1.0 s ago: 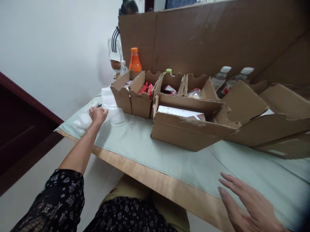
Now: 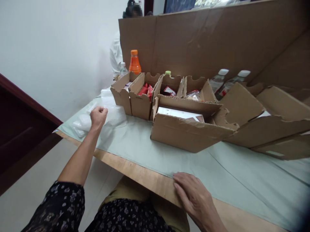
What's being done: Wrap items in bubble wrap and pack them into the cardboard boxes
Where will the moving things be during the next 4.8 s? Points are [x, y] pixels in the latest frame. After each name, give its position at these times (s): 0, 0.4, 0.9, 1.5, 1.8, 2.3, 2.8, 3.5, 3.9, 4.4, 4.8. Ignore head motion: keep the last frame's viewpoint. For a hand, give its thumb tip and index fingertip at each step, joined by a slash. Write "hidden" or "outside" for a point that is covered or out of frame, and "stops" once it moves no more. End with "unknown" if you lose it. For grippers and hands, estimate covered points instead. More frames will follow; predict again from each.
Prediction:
bubble wrap strip: [112, 115] [148, 166] [173, 192] [177, 166] [175, 164] [172, 163] [173, 179] [138, 159] [137, 144] [138, 143] [136, 148]
left hand: [107, 109]/[106, 111] [141, 164]/[138, 165] [144, 157]/[142, 152] [134, 151]/[131, 139] [158, 167]/[162, 159] [144, 151]/[143, 142] [136, 147]/[131, 141] [137, 128]/[137, 114] [127, 177]/[130, 152] [129, 155]/[130, 143] [130, 163]/[134, 159]
right hand: [178, 183]/[173, 179] [153, 170]/[155, 152] [198, 209]/[200, 216] [216, 168]/[215, 163] [170, 175]/[167, 161] [220, 174]/[214, 165] [210, 194]/[207, 185] [145, 198]/[140, 188] [151, 164]/[145, 157] [149, 169]/[140, 161] [146, 161]/[140, 159]

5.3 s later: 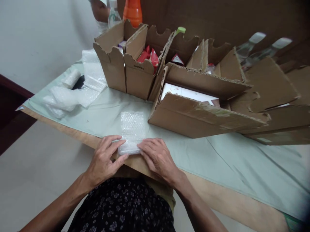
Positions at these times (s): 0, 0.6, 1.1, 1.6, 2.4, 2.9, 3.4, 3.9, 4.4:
cardboard box with white carton: [199, 105] [199, 105] [199, 105] [199, 105] [199, 105] [199, 105] [205, 119] [195, 125] outside
bubble wrap strip: [132, 134] [133, 137] [130, 137] [140, 161] [249, 107] [249, 114] stops
left hand: [126, 151]/[127, 142] [127, 150]/[128, 140] [122, 139]/[121, 131] [139, 162]/[139, 154] [149, 145]/[153, 142] [147, 144]/[150, 140] [173, 132]/[164, 108] [147, 142]/[134, 115] [218, 137]/[218, 112]
right hand: [141, 150]/[135, 147] [141, 150]/[136, 144] [141, 145]/[136, 138] [151, 173]/[153, 148] [257, 103]/[252, 106] [278, 101]/[264, 101] [224, 141]/[229, 125] [220, 154]/[244, 127] [269, 204]/[308, 202]

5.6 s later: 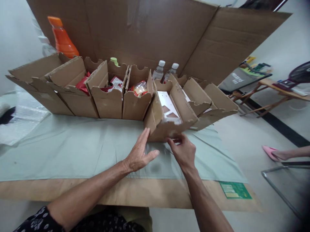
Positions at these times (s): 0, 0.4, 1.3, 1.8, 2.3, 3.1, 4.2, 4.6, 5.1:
cardboard box with white carton: [169, 113] [162, 89] stops
cardboard box with rice cracker bag: [138, 94] [138, 94] [139, 120] [181, 178] [139, 119] [135, 121] stops
bubble wrap strip: hidden hidden hidden hidden hidden [14, 124] [109, 171] [126, 165] [127, 162]
left hand: [158, 152]/[150, 128] [156, 151]/[148, 130] [117, 155]/[111, 139] [124, 167]/[126, 144] unknown
right hand: [166, 135]/[172, 137] [158, 126]/[158, 123] [148, 143]/[143, 148] unknown

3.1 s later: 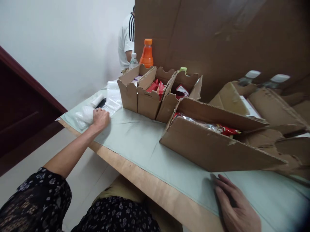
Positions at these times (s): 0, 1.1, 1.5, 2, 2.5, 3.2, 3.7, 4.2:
bubble wrap strip: [107, 111] [163, 176] [182, 180] [177, 177] [178, 180] [171, 192] [167, 179] [166, 179]
left hand: [111, 117]/[111, 118] [139, 178]/[143, 184] [156, 178]/[160, 174] [156, 176]/[167, 171] [154, 174]/[162, 173] [152, 213]/[167, 213] [156, 190]/[163, 173] [157, 178]/[160, 174]
right hand: [216, 187]/[212, 181] [194, 186]/[188, 179] [216, 200]/[229, 189] [196, 203]/[195, 184] [204, 195]/[204, 195] outside/[195, 226] [175, 209]/[166, 196] [175, 198]/[170, 189]

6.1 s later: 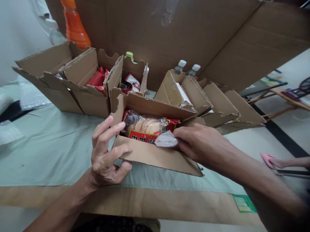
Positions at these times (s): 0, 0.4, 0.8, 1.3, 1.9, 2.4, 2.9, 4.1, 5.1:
cardboard box with rice cracker bag: [155, 135] [153, 135] [158, 134] [202, 187] [198, 193] [145, 145] [138, 142] [160, 94] [160, 94]
cardboard box with dark red packet: [128, 79] [128, 79] [128, 79] [128, 79] [128, 79] [128, 79] [128, 79] [128, 79] [120, 101]
bubble wrap strip: [167, 140] [174, 153] [186, 175] [211, 221] [211, 221] hidden hidden hidden hidden
left hand: [128, 154]/[131, 151] [129, 152]/[131, 149] [117, 150]/[95, 120] [142, 215]/[137, 171] [134, 220]/[121, 176] [129, 202]/[112, 174] [135, 208]/[128, 183] [153, 147]/[154, 130] [116, 186]/[119, 174]

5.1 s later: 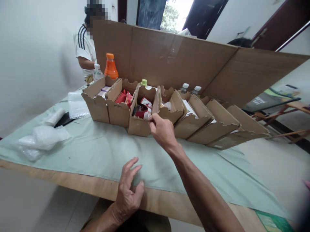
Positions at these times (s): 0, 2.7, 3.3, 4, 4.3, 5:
cardboard box with dark red packet: [144, 113] [180, 138] stops
bubble wrap strip: [47, 137] hidden [170, 186] [184, 191] [159, 174] [155, 175]
right hand: [150, 122]/[146, 122] [178, 182]/[177, 171] [184, 188]/[181, 191] [215, 202]/[212, 206] [199, 178]/[198, 169] [163, 184]/[163, 167]

